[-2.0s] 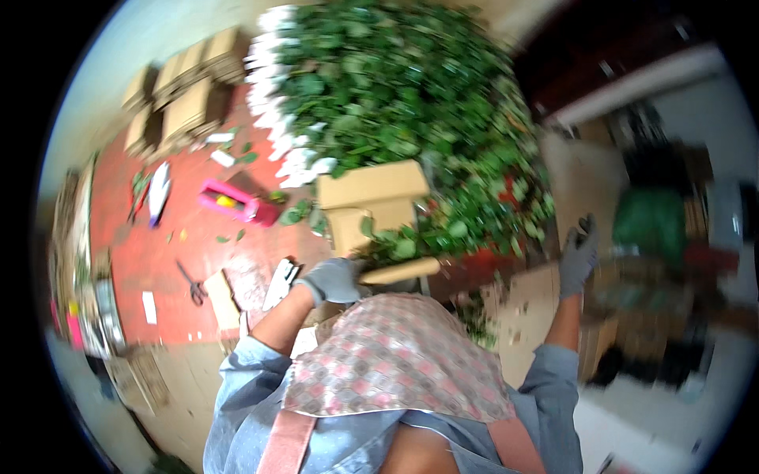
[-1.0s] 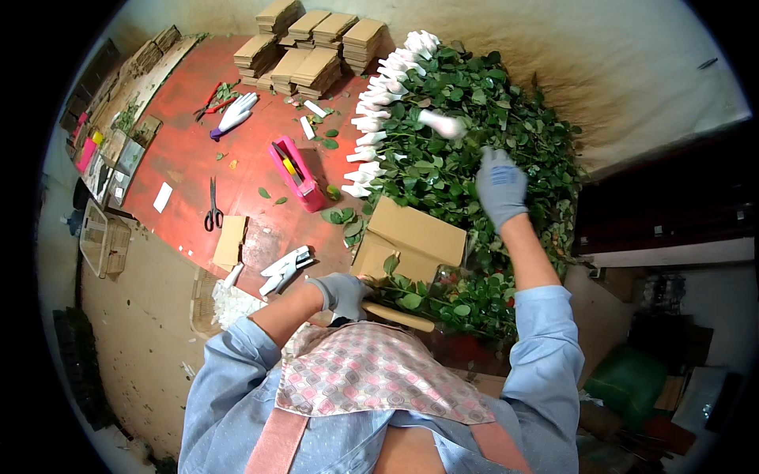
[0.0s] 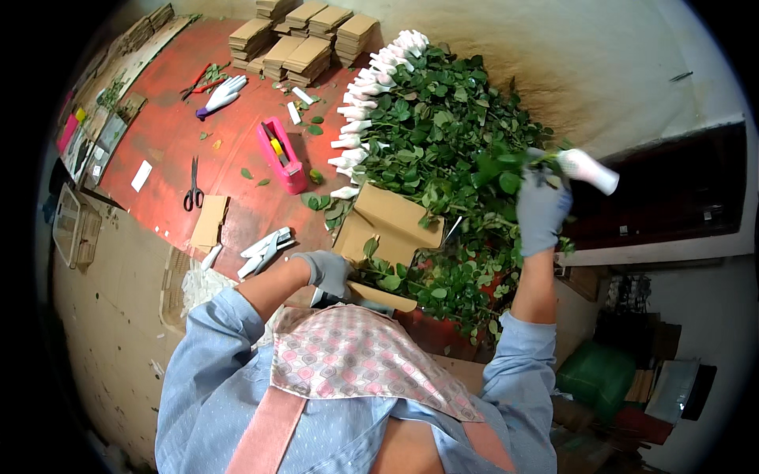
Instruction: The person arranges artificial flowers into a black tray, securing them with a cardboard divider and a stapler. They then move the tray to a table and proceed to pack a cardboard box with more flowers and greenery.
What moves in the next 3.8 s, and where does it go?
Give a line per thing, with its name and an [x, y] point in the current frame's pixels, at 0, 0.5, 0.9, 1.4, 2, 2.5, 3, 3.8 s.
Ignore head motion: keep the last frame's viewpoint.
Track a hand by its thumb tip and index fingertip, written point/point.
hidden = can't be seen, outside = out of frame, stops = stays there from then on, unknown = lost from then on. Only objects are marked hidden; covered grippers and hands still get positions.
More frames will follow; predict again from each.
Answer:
long-stemmed pink rose: [522, 166] [540, 128] [556, 137] [598, 155] [625, 159] [607, 159] [632, 132] [692, 294]
leafy rose stem: hidden hidden hidden hidden [568, 188] [551, 144] [573, 127] [482, 83]
white mesh bud sleeve: [589, 171] [595, 79] [651, 241] [678, 289] [704, 305] [672, 273] [724, 314] [698, 404]
left hand: [348, 298]/[352, 282] [344, 295]/[349, 278] [347, 296]/[343, 282] [344, 295]/[345, 281] [345, 294]/[350, 278] [343, 297]/[352, 275] [462, 211]/[469, 161] [439, 79]/[446, 72]
right hand: [522, 171]/[525, 163] [546, 124]/[548, 117] [606, 161]/[606, 151] [651, 197]/[649, 181] [679, 210]/[678, 192] [650, 190]/[646, 178] [699, 192]/[690, 169] [703, 325]/[714, 327]

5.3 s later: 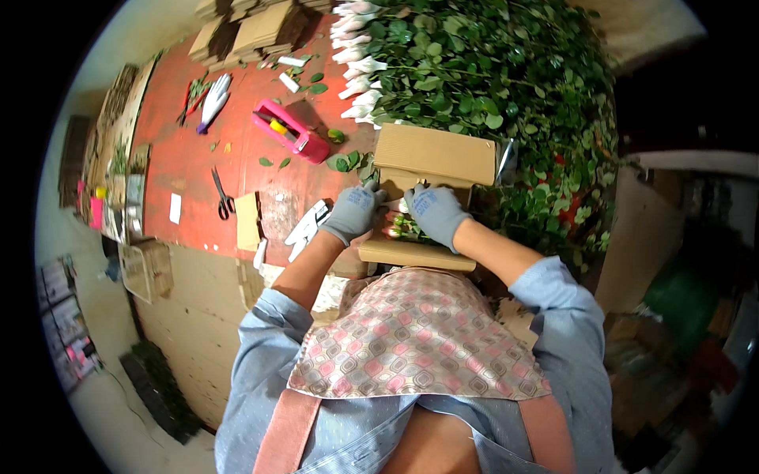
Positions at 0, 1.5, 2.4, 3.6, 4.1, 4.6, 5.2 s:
long-stemmed pink rose: hidden hidden [474, 96] [478, 191] [478, 201] [474, 206] [471, 210]
white mesh bud sleeve: [393, 205] [271, 217] stops
white mesh bud sleeve: hidden hidden hidden [385, 187] [391, 194] [391, 196] [346, 190]
left hand: [382, 211]/[382, 199] [395, 259]/[402, 224] [397, 259]/[400, 228] [403, 260]/[398, 233] [402, 261]/[405, 224] [401, 240]/[406, 206] [335, 194]/[331, 185]
right hand: [420, 208]/[418, 199] [399, 213]/[396, 205] [467, 86]/[464, 78] [482, 206]/[477, 191] [429, 205]/[424, 190] [420, 200]/[414, 189] [412, 199]/[406, 188]

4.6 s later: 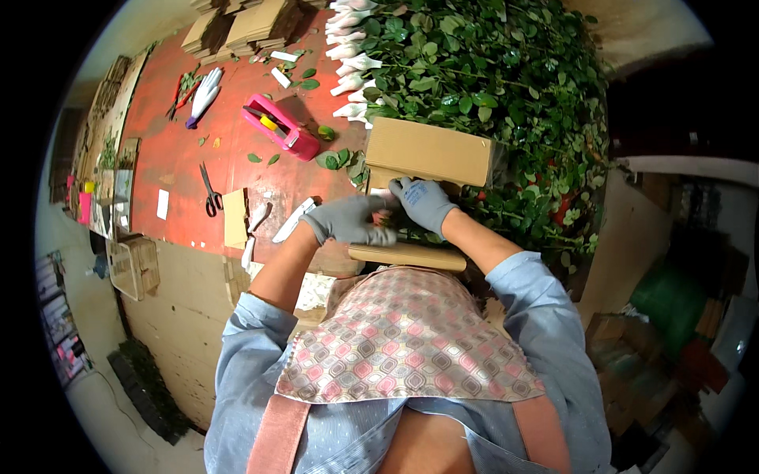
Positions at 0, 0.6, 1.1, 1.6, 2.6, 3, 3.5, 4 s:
long-stemmed pink rose: [463, 206] [459, 209] [470, 220] [466, 214] hidden hidden hidden hidden
long-stemmed pink rose: hidden hidden hidden [465, 139] [479, 193] [465, 200] stops
white mesh bud sleeve: [379, 194] [335, 188] [302, 184] stops
white mesh bud sleeve: hidden hidden hidden [382, 126] [387, 181] [375, 181] [382, 178] hidden
left hand: [390, 239]/[394, 205] [323, 192]/[319, 182] [375, 233]/[391, 210] [376, 235]/[390, 206] [376, 231]/[395, 205] [379, 233]/[396, 205] [367, 186]/[375, 169] [336, 193]/[337, 177]
right hand: [408, 199]/[403, 188] [400, 197]/[395, 187] [393, 196]/[386, 182] [468, 136]/[466, 134] [501, 211]/[502, 205] [400, 194]/[404, 180] [401, 185]/[400, 171] [403, 184]/[400, 169]

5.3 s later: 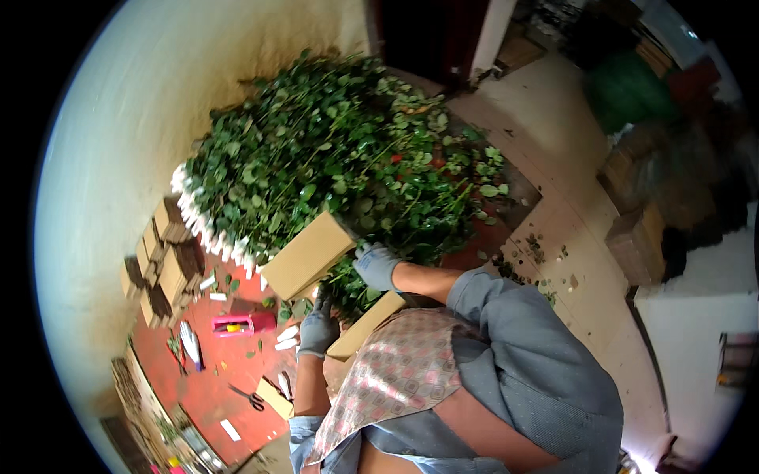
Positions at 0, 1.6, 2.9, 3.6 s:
large corrugated cardboard sheet: hidden [459, 293] [475, 173] [269, 225]
left hand: [331, 320]/[329, 290] [442, 359]/[443, 353] [475, 303]/[473, 291] [287, 325]/[287, 319]
right hand: [364, 271]/[361, 264] [479, 244]/[482, 247] [685, 170]/[708, 115] [334, 246]/[322, 235]

